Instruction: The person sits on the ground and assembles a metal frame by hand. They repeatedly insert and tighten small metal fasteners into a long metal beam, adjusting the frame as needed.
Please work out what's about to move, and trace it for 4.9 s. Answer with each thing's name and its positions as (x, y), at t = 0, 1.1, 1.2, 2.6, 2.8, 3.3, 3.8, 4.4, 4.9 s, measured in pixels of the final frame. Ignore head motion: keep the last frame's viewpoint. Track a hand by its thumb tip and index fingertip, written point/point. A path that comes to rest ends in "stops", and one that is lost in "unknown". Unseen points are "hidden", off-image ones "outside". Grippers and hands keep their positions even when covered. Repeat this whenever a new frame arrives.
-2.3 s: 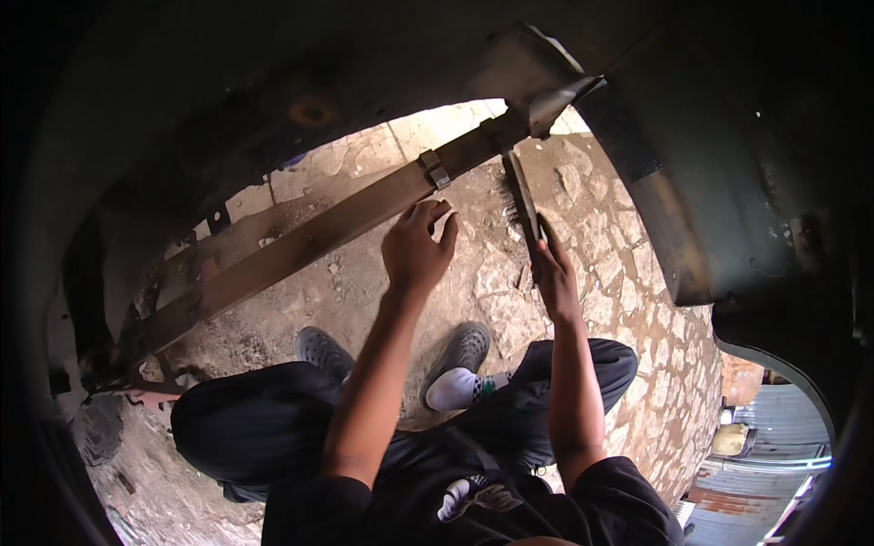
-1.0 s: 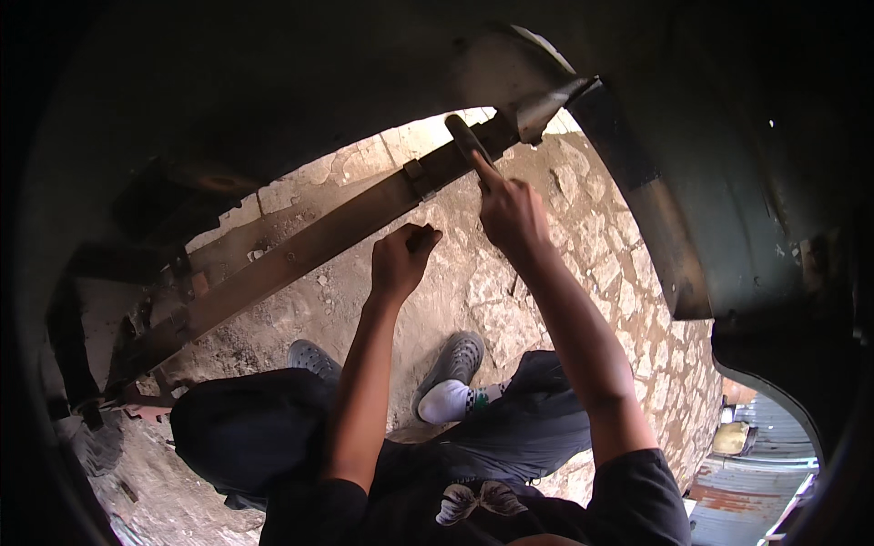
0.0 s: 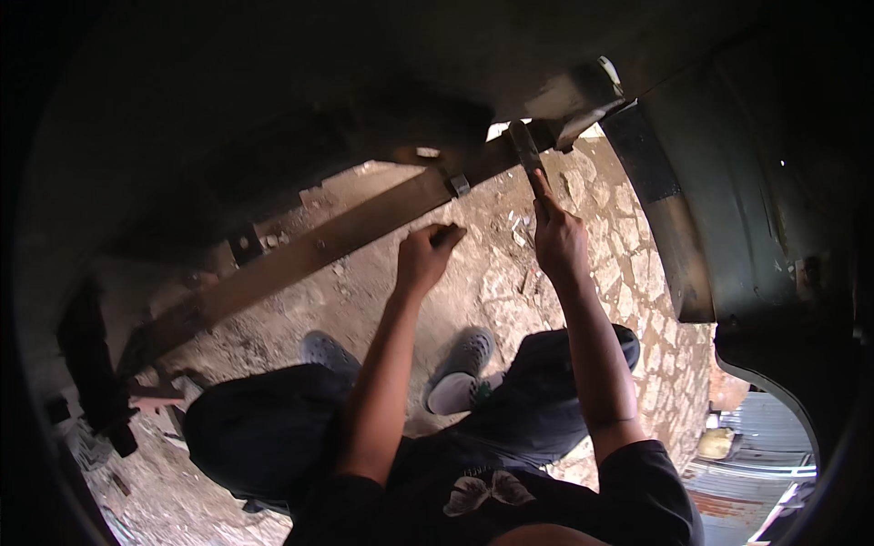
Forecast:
wooden-handled wire brush: (531, 162) (519, 139) (518, 134) (472, 148) (469, 175) (465, 167) (480, 299) (453, 287) (460, 279)
reddish piece of sandpaper: (442, 235) (458, 244) (455, 245) (433, 256) (419, 248) (424, 249) (408, 282) (402, 303) (413, 313)
left hand: (463, 231)/(450, 235) (479, 239)/(466, 244) (477, 237)/(464, 243) (449, 250)/(443, 254) (442, 242)/(436, 244) (448, 245)/(441, 250) (408, 275)/(413, 280) (412, 296)/(410, 289) (417, 305)/(409, 298)
right hand: (533, 199)/(535, 167) (518, 164)/(518, 137) (516, 157)/(517, 131) (466, 178)/(468, 147) (469, 209)/(468, 177) (466, 194)/(466, 163) (470, 316)/(471, 305) (435, 310)/(454, 292) (422, 320)/(416, 306)

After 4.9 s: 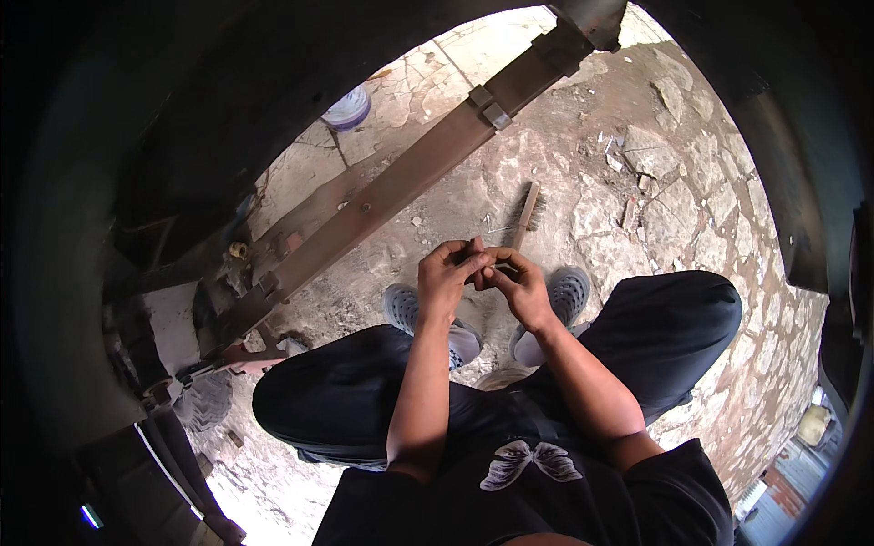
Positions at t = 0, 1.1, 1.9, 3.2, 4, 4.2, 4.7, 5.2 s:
reddish piece of sandpaper: (479, 262) (489, 269) (499, 264) (499, 261) (485, 259) stops
left hand: (482, 253)/(476, 245) (465, 263)/(462, 253) (482, 270)/(472, 256) (481, 265)/(479, 256) (484, 266)/(487, 259) (485, 267)/(477, 259) (476, 261)/(474, 250) (484, 258)/(480, 253)
right hand: (487, 269)/(482, 254) (491, 267)/(495, 245) (494, 264)/(499, 259) (504, 255)/(514, 244) (494, 269)/(499, 257) (490, 277)/(492, 256) (495, 274)/(493, 247) (488, 277)/(494, 253)

